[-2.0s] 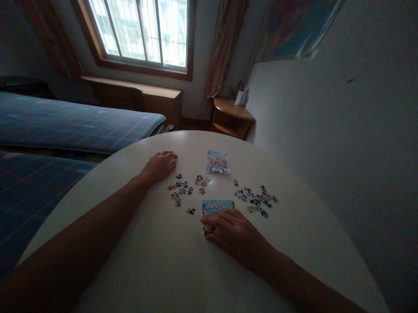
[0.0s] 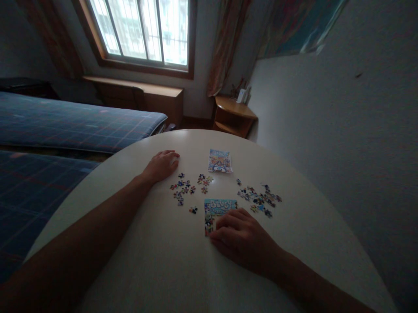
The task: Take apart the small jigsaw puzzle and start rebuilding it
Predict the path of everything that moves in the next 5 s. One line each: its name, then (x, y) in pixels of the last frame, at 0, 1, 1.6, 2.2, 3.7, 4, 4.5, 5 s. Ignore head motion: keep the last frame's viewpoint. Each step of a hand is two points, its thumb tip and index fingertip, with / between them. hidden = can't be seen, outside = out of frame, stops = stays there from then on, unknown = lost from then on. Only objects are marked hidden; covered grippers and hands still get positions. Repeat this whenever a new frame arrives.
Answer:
left hand: (176, 161)/(179, 157) (176, 161)/(179, 157) (176, 161)/(179, 157) (176, 162)/(179, 157) (176, 161)/(179, 157) (176, 161)/(179, 157) (176, 160)/(180, 158) (192, 173)/(193, 173)
right hand: (213, 238)/(214, 241) (216, 242)/(208, 241) (218, 246)/(206, 236) (227, 247)/(210, 237) (233, 220)/(226, 210) (233, 219)/(228, 195) (233, 214)/(233, 188) (234, 213)/(233, 188)

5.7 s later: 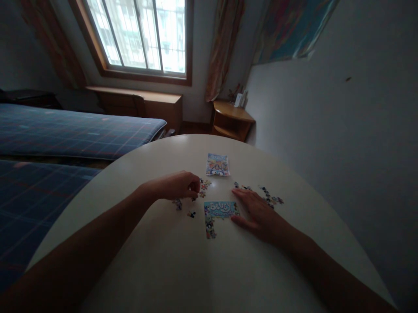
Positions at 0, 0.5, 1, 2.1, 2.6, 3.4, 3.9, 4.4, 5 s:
orange and dark jigsaw piece: (194, 195) (203, 199) (194, 199) (189, 199) stops
small patterned jigsaw piece: hidden hidden hidden hidden (177, 197) (177, 197) (177, 197) (178, 197) (210, 231)
left hand: (196, 196)/(195, 196) (206, 201)/(205, 201) (198, 198)/(195, 199) (175, 208)/(179, 197) (169, 204)/(171, 194) (175, 197)/(175, 196) (175, 196)/(176, 196) (178, 195)/(179, 194) (208, 235)/(214, 240)
right hand: (232, 216)/(231, 192) (232, 217)/(231, 192) (232, 217)/(231, 192) (234, 216)/(230, 192) (233, 215)/(230, 192) (232, 216)/(230, 193) (232, 215)/(230, 193) (232, 215)/(230, 194) (231, 222)/(227, 209)

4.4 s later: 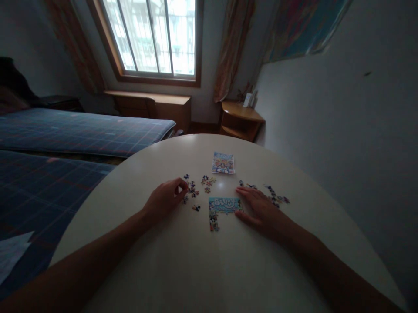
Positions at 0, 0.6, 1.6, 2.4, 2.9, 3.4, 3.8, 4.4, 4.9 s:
small patterned jigsaw piece: (185, 192) (214, 223) (215, 225) (215, 228) (215, 228) hidden hidden hidden hidden
blue-gray jigsaw piece: (185, 200) (185, 200) (185, 200) (185, 200) (185, 200) (185, 200) (185, 200) (186, 203) (211, 228)
left hand: (184, 190)/(185, 189) (212, 227)/(217, 232) (208, 225)/(212, 225) (194, 204)/(198, 200) (182, 200)/(182, 201) (184, 201)/(186, 200) (182, 202)/(185, 202) (182, 205)/(185, 204) (208, 225)/(208, 226)
right hand: (236, 211)/(235, 191) (234, 217)/(231, 204) (218, 236)/(219, 240) (226, 235)/(221, 234) (226, 235)/(222, 232) (218, 238)/(212, 231) (219, 237)/(212, 231) (219, 239)/(214, 236) (216, 238)/(214, 229)

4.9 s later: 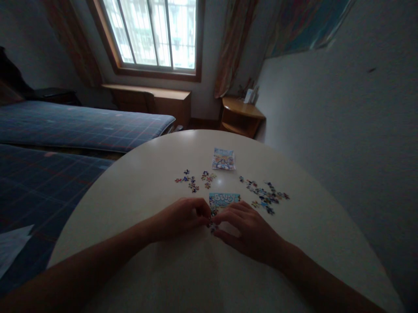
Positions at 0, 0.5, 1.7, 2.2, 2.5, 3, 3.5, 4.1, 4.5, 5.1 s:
blue-gray jigsaw piece: (211, 223) (218, 234) (216, 236) stops
left hand: (208, 220)/(207, 220) (207, 228)/(216, 214) (209, 233)/(218, 219) (211, 234)/(220, 217) (212, 235)/(219, 218) (209, 219)/(217, 220) (191, 193)/(199, 190) (181, 184)/(187, 176) (179, 179)/(181, 176) (184, 182)/(192, 176)
right hand: (216, 232)/(214, 224) (216, 239)/(220, 234) (222, 235)/(218, 233) (223, 233)/(222, 236) (224, 238)/(223, 239) (225, 249)/(215, 241) (228, 238)/(220, 230) (236, 217)/(231, 215) stops

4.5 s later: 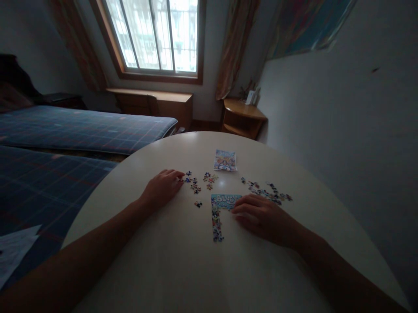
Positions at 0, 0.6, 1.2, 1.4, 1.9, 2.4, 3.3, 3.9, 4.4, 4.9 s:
dark multicolored jigsaw piece: (194, 181) (194, 181) (181, 201) (187, 235) (227, 299) (225, 294) (224, 293) (225, 276) (226, 265) (224, 263)
dark blue jigsaw piece: hidden hidden (183, 181) (183, 181) (183, 181) (193, 201) (221, 256) (215, 253) (219, 256) (218, 257)
left hand: (182, 180)/(184, 177) (187, 183)/(194, 177) (183, 199)/(183, 203) (189, 234)/(188, 237) (223, 299)/(218, 293) (190, 191)/(194, 184) (219, 261)/(213, 259) (211, 252)/(213, 250) (212, 249)/(216, 254) (212, 250)/(215, 254)
right hand: (239, 218)/(234, 216) (239, 218)/(232, 216) (238, 219)/(232, 215) (238, 219)/(231, 215) (238, 219)/(232, 216) (242, 213)/(236, 211) (231, 300)/(235, 276) (231, 282)/(227, 277) (230, 274)/(225, 265) (230, 274)/(227, 264)

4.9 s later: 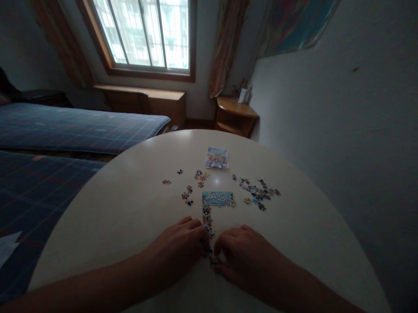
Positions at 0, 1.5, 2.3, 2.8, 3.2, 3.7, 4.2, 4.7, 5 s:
dark multicolored jigsaw piece: (215, 259) (216, 268) (216, 266) (216, 264) (217, 262) (216, 257) (213, 250) stops
dark blue jigsaw piece: (208, 253) (214, 249) (214, 256) (212, 258) (211, 252) (209, 247) (208, 242) stops
left hand: (202, 247)/(206, 250) (207, 268)/(210, 245) (207, 267)/(212, 249) (213, 275)/(213, 271) (211, 285)/(214, 280) (215, 298)/(217, 264) (211, 301)/(217, 260) (209, 298)/(216, 263) (209, 292)/(213, 266)
right hand: (220, 270)/(217, 260) (222, 250)/(222, 255) (222, 252)/(225, 257) (225, 249)/(224, 252) (220, 254)/(216, 252) (216, 245)/(214, 247) (217, 240)/(214, 242) (216, 238)/(213, 238) (214, 237)/(205, 234)

